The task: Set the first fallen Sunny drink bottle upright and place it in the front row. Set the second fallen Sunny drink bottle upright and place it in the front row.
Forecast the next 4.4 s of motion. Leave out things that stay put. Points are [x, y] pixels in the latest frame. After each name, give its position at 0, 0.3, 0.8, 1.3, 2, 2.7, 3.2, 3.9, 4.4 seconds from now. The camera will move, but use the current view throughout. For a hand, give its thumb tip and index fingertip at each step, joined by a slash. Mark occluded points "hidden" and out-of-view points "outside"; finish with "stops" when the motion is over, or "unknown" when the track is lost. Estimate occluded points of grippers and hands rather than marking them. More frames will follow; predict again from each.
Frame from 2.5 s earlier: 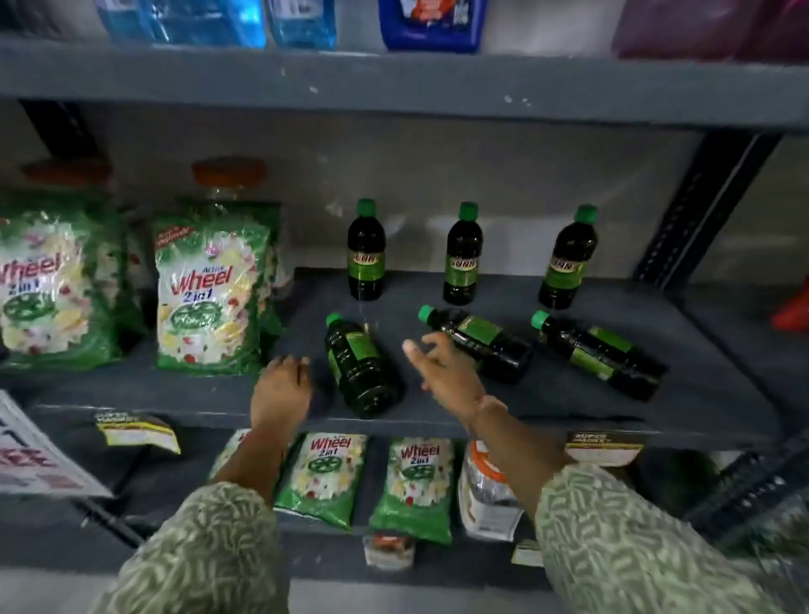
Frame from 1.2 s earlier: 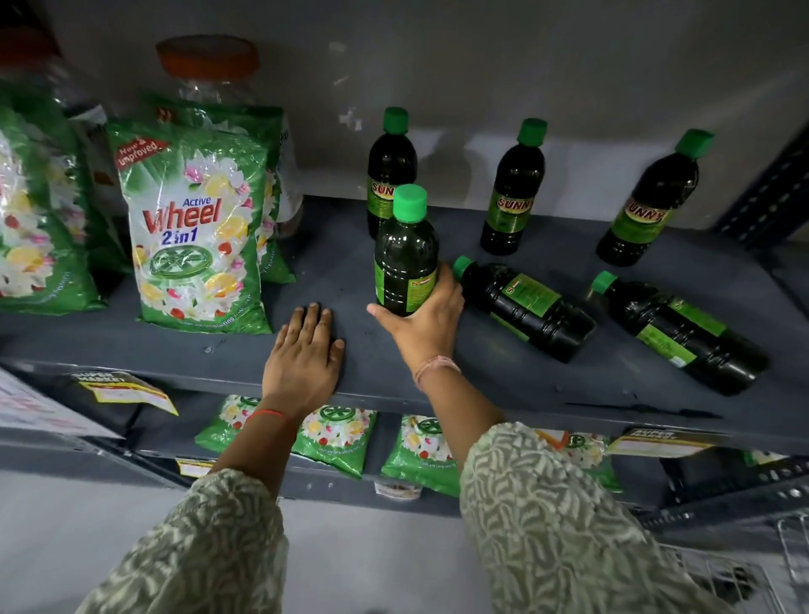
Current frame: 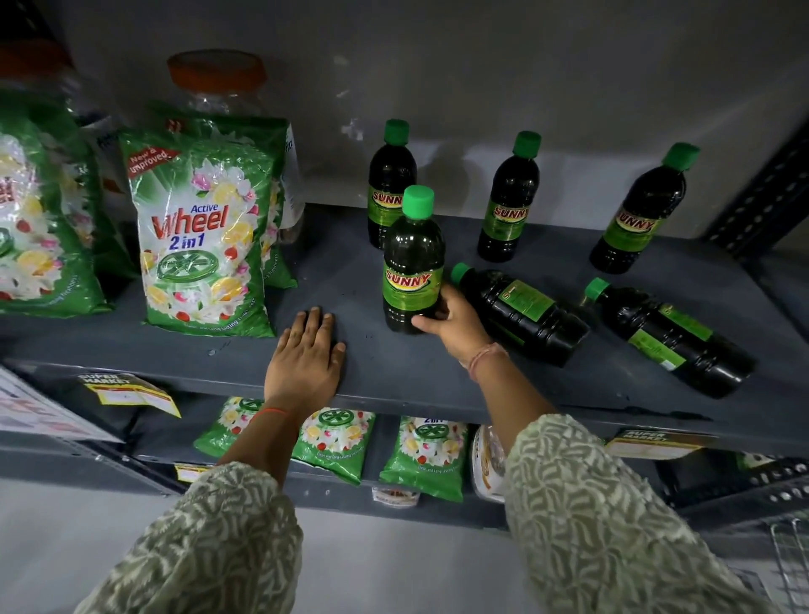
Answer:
dark Sunny bottle with green cap: [412, 266] [412, 262] [413, 263] [412, 319] stops
dark Sunny bottle with green cap: [523, 314] [523, 314] [523, 314] [523, 314] [512, 272] [516, 273] [508, 278] [505, 276] [508, 283]
left hand: [340, 342]/[326, 311] [340, 341]/[325, 309] [342, 339]/[331, 307] [340, 342]/[331, 310] [355, 339]/[346, 307] stops
right hand: [409, 321]/[420, 289] [380, 325]/[431, 280] [394, 319]/[424, 290] [387, 382]/[425, 348] [494, 309]/[543, 280] [477, 314]/[539, 279] [495, 335]/[512, 300] [488, 338]/[507, 304] [482, 348]/[510, 315]

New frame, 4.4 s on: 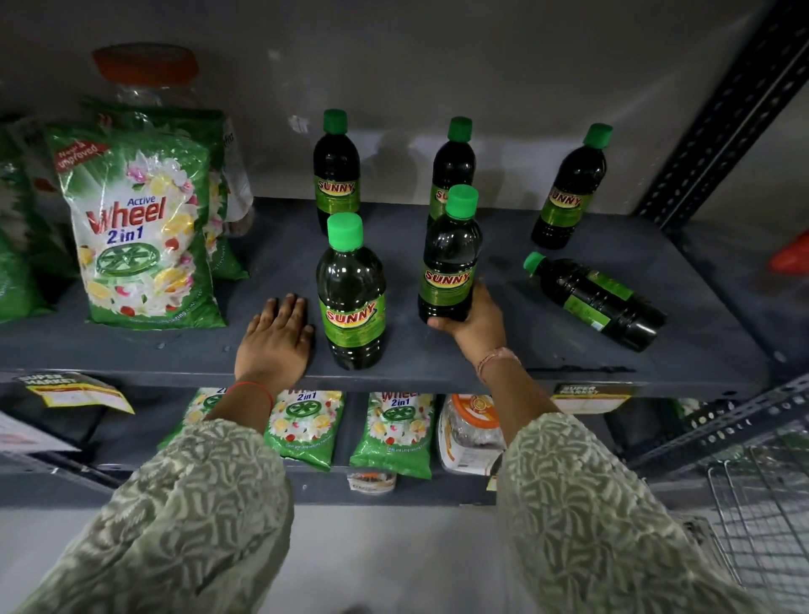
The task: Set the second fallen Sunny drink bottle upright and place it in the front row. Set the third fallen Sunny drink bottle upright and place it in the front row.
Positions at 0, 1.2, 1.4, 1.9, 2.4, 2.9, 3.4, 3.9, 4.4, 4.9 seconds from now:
dark Sunny bottle with green cap: [450, 261] [447, 303] stops
dark Sunny bottle with green cap: [598, 301] [591, 292] [574, 290] [559, 247] [550, 258] [540, 255] [536, 256] [537, 256] [536, 252] [547, 301]
left hand: [308, 322]/[299, 294] [317, 345]/[309, 314] stops
right hand: [429, 323]/[455, 291] [578, 320]/[612, 266] [558, 315]/[601, 277] [510, 274]/[585, 262] [495, 300]/[556, 275] [505, 308]/[568, 267] [520, 316]/[538, 282] [511, 327]/[570, 271] [486, 304]/[541, 280] [501, 355]/[543, 340]

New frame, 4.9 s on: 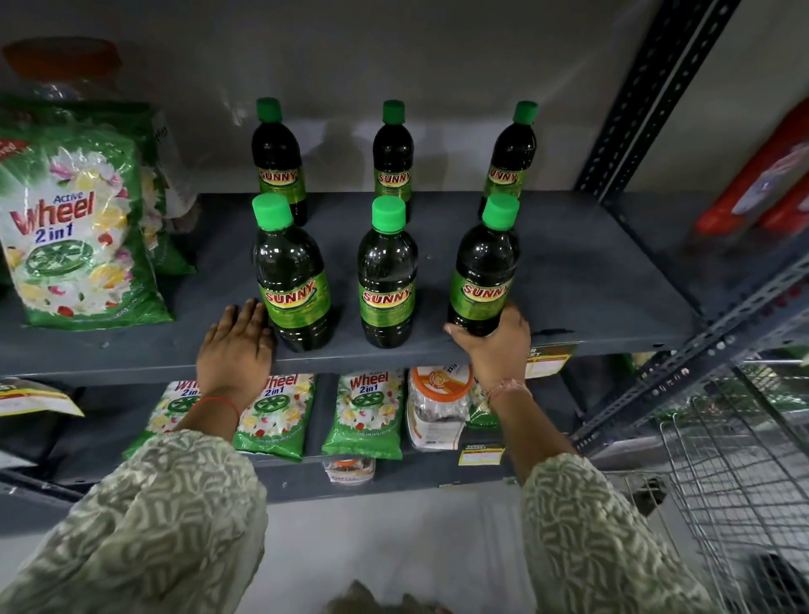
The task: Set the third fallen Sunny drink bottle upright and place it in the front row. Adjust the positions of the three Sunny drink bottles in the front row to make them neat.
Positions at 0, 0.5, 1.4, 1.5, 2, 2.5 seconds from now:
dark Sunny bottle with green cap: [291, 279] [291, 279] [291, 279] [291, 279] [291, 280] [261, 281]
dark Sunny bottle with green cap: [387, 277] [387, 277] [429, 273] [431, 275] [436, 271] [417, 275]
dark Sunny bottle with green cap: [484, 271] [482, 273] [575, 273] [575, 276] [582, 276] [582, 276]
left hand: [266, 330]/[258, 302] [405, 365]/[363, 331] [456, 330]/[406, 316] [459, 335]/[406, 313] [339, 337]/[282, 304] [306, 336]/[263, 315]
right hand: [446, 326]/[486, 310] [444, 330]/[493, 299] [527, 328]/[571, 306] [524, 330]/[588, 303] [407, 339]/[442, 298] [391, 340]/[429, 301]

